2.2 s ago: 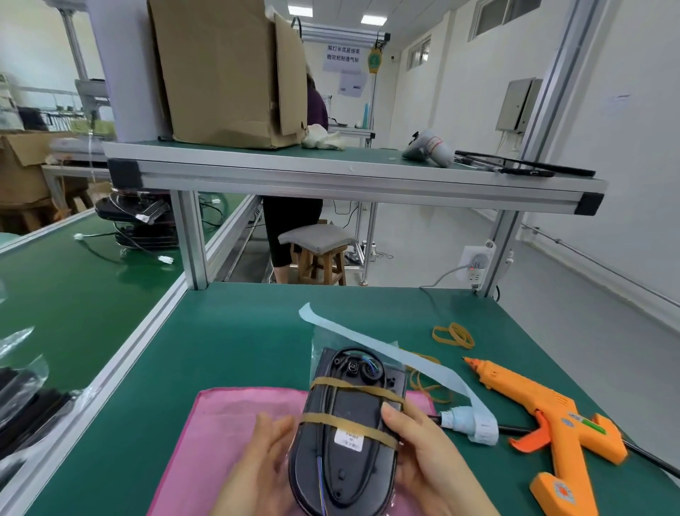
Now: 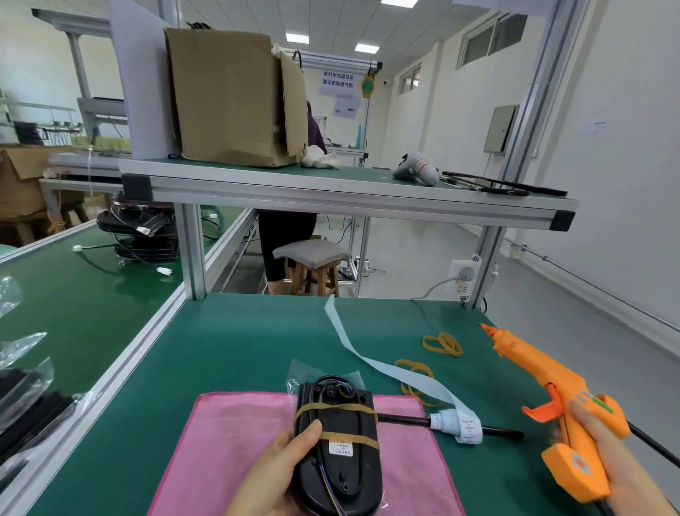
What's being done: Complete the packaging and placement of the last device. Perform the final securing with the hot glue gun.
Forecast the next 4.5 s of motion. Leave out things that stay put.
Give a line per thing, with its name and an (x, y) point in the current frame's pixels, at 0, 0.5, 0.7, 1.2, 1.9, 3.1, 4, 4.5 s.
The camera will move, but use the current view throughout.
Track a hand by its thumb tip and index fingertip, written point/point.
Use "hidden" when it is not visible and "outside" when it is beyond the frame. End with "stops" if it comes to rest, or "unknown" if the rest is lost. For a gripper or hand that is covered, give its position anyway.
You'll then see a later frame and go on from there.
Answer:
orange hot glue gun: hidden (535, 362) (508, 363) (472, 379) (455, 400) (453, 414) (454, 413) (460, 404)

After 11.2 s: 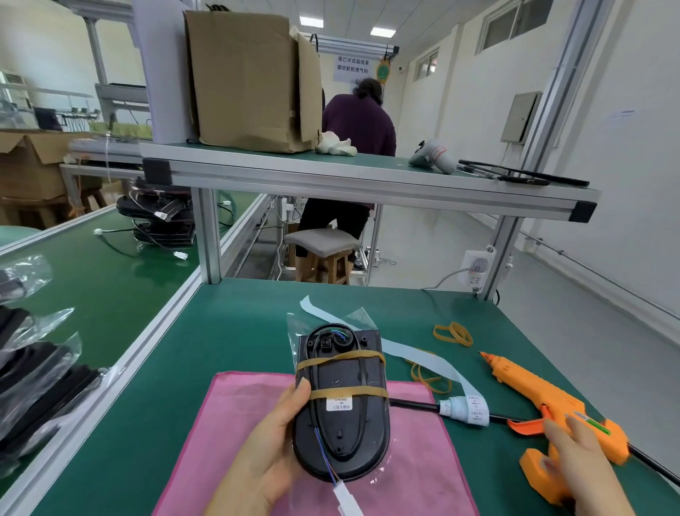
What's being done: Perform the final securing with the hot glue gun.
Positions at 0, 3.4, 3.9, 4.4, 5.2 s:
black device with rubber bands and plastic wrap: (341, 401) hidden hidden (363, 411) (349, 447)

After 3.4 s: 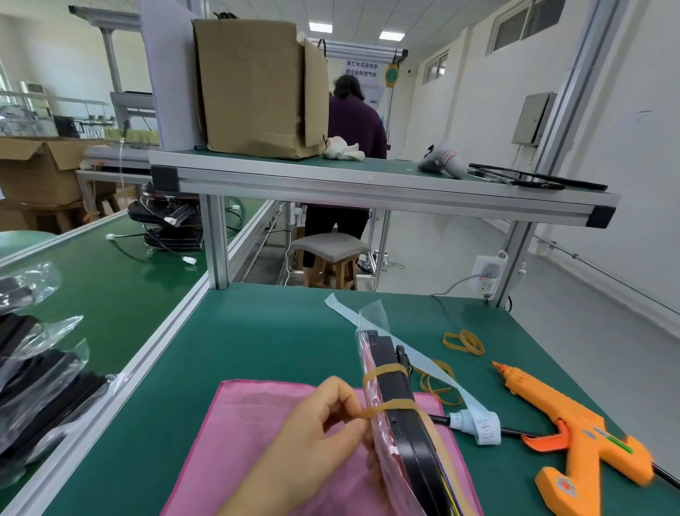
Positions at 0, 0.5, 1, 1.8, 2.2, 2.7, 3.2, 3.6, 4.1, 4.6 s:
black device with rubber bands and plastic wrap: hidden hidden (369, 426) (355, 462) (353, 447) (341, 414) (326, 438) (329, 422) (315, 348) (159, 293)

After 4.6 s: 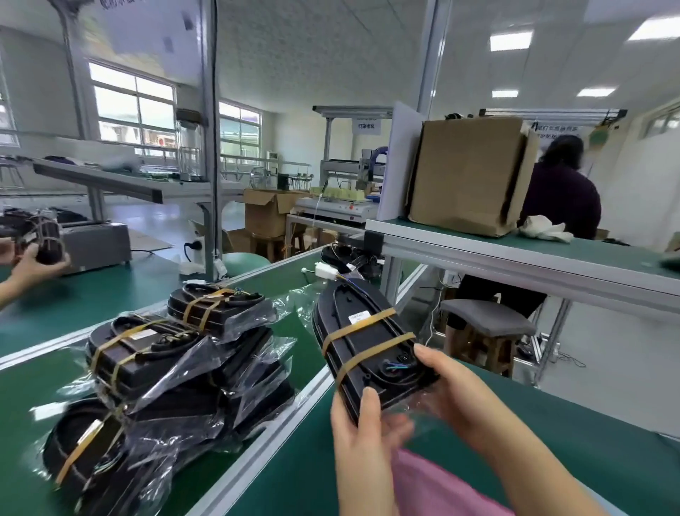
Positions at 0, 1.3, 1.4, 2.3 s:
black device with rubber bands and plastic wrap: (368, 344) (159, 308) stops
left hand: (366, 387)/(351, 369) (174, 340)/(198, 339) (174, 344)/(199, 340) (186, 337)/(206, 329)
right hand: (412, 352)/(391, 363) (192, 269)/(224, 289) (193, 270)/(224, 292) (202, 274)/(225, 294)

